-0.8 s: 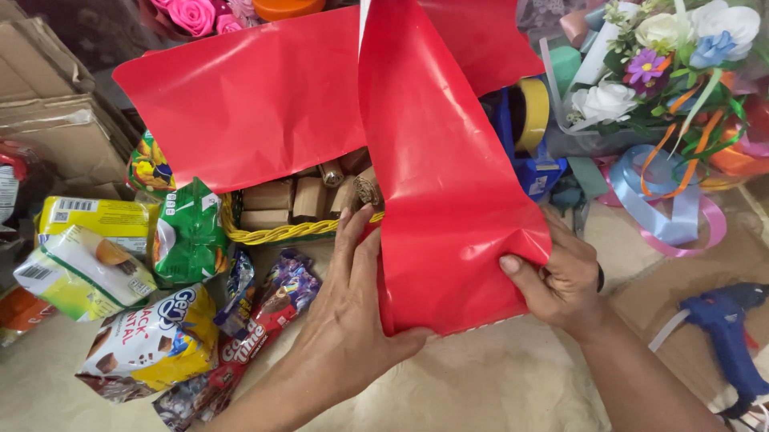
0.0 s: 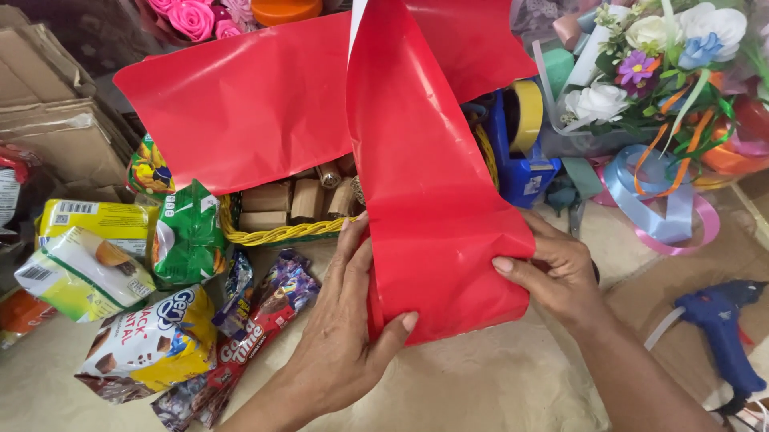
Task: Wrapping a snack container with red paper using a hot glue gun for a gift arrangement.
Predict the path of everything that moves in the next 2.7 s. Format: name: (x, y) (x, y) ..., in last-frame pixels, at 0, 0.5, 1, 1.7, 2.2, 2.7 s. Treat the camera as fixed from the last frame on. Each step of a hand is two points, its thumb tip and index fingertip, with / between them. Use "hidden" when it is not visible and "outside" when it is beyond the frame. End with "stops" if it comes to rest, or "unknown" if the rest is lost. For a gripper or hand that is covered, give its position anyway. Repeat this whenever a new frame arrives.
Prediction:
red wrapping paper sheet around a snack box: (433, 210) (429, 210) (419, 208) (413, 203) (410, 201) (417, 210)
left hand: (413, 312)/(385, 230) (404, 307)/(369, 232) (398, 312)/(360, 231) (409, 315)/(363, 233) (411, 316)/(366, 236) (417, 322)/(401, 250)
right hand: (497, 259)/(487, 241) (500, 253)/(495, 216) (410, 369)/(388, 294) (397, 354)/(377, 250) (393, 261)/(369, 219) (456, 224)/(408, 189)

